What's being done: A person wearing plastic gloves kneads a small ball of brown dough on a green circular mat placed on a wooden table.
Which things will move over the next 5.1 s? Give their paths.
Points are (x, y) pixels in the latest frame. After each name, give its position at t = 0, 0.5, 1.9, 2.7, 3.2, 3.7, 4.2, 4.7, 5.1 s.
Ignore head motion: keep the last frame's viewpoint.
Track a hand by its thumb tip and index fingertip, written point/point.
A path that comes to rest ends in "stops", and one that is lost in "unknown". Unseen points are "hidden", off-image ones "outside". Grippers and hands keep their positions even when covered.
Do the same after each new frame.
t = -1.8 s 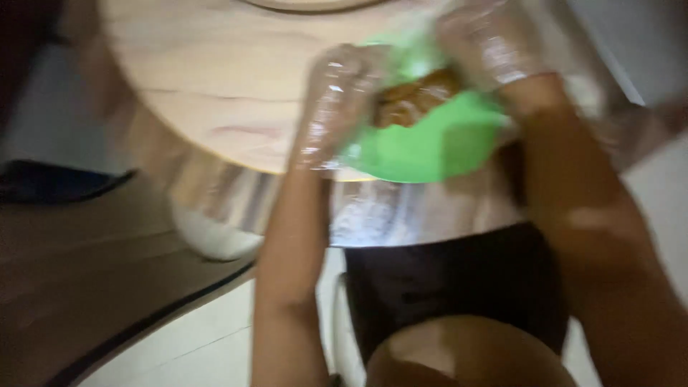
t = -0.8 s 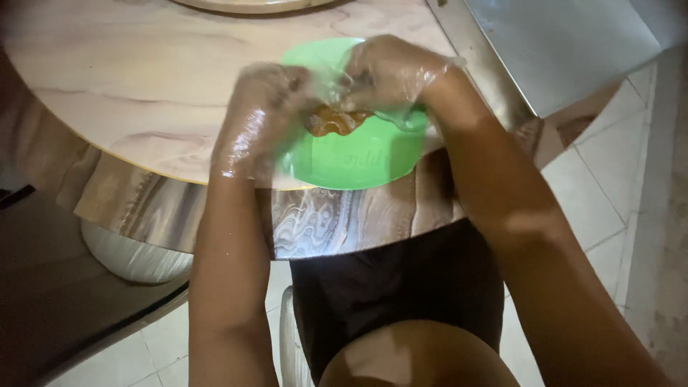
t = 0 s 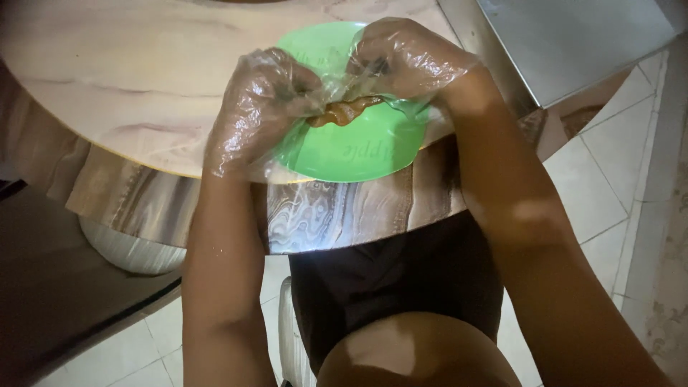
brown dough piece: (342, 109) (342, 107) (342, 123) (374, 111) (393, 103) (345, 126) (341, 124) (339, 121) (341, 94)
green plastic plate: (350, 102) (350, 102) (352, 120) (353, 123) (348, 125) (353, 127) (363, 123) (361, 123) (370, 106)
left hand: (325, 101)/(317, 99) (326, 108)/(315, 111) (301, 72)/(301, 65) (311, 73)/(303, 39) (304, 71)/(299, 58) (295, 75)/(286, 64) (292, 70)/(294, 52) (297, 64)/(294, 51) (293, 71)/(290, 47)
right hand: (349, 93)/(352, 76) (377, 76)/(372, 87) (346, 110)/(346, 92) (332, 122)/(331, 108) (332, 126)/(336, 128) (366, 119)/(366, 108) (370, 125)/(368, 109) (378, 115)/(363, 100) (370, 67)/(362, 78)

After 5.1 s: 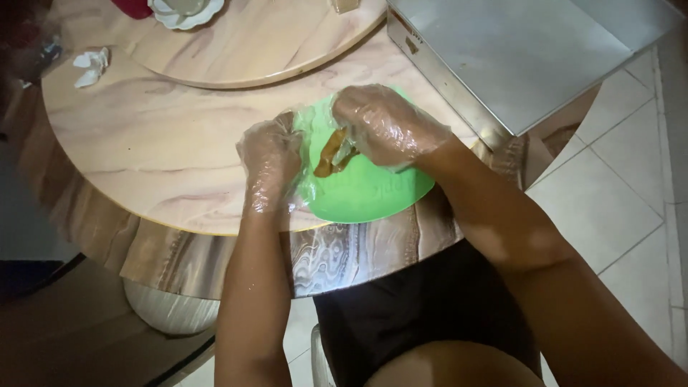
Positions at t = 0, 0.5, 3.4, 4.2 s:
brown dough piece: (335, 151) (339, 118) (333, 123) hidden
green plastic plate: (365, 155) (372, 158) (337, 139) (327, 139)
left hand: (296, 137)/(292, 118) (331, 127)/(334, 117) (282, 124)/(269, 127) (328, 151)/(327, 136)
right hand: (356, 126)/(351, 136) (356, 99)/(342, 89) (320, 99)/(322, 91) (326, 129)/(335, 151)

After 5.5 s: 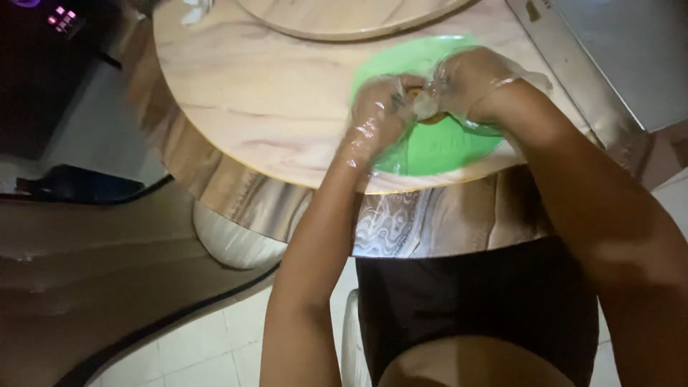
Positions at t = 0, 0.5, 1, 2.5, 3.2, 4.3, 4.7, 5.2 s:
brown dough piece: (426, 105) (414, 97) (404, 93) (417, 102) (409, 103) (410, 102) (404, 104) (399, 104)
left hand: (424, 102)/(422, 82) (430, 88)/(420, 81) (407, 101)/(397, 114) (399, 89)/(391, 80) (395, 112)/(400, 115) (423, 112)/(412, 103) (394, 92)/(393, 74) (391, 93)/(390, 84)
right hand: (421, 98)/(446, 106) (427, 108)/(419, 86) (423, 100)/(415, 103) (423, 76)/(420, 59) (423, 91)/(425, 102) (441, 94)/(433, 102) (410, 123)/(413, 106) (410, 117)/(409, 95)

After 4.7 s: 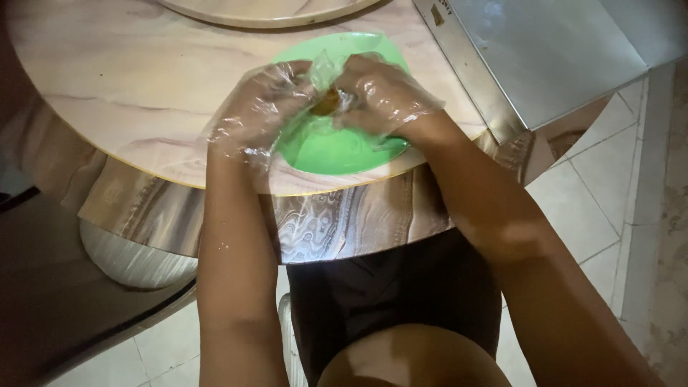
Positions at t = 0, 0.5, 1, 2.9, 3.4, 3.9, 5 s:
left hand: (315, 90)/(314, 71) (312, 91)/(312, 81) (321, 112)/(323, 92) (331, 101)/(320, 116) (322, 82)/(319, 72) (337, 97)/(328, 112) (321, 111)/(317, 83)
right hand: (335, 122)/(338, 105) (335, 116)/(333, 94) (366, 109)/(360, 97) (356, 101)/(359, 97) (354, 85)/(354, 52) (328, 97)/(346, 103) (356, 106)/(347, 73)

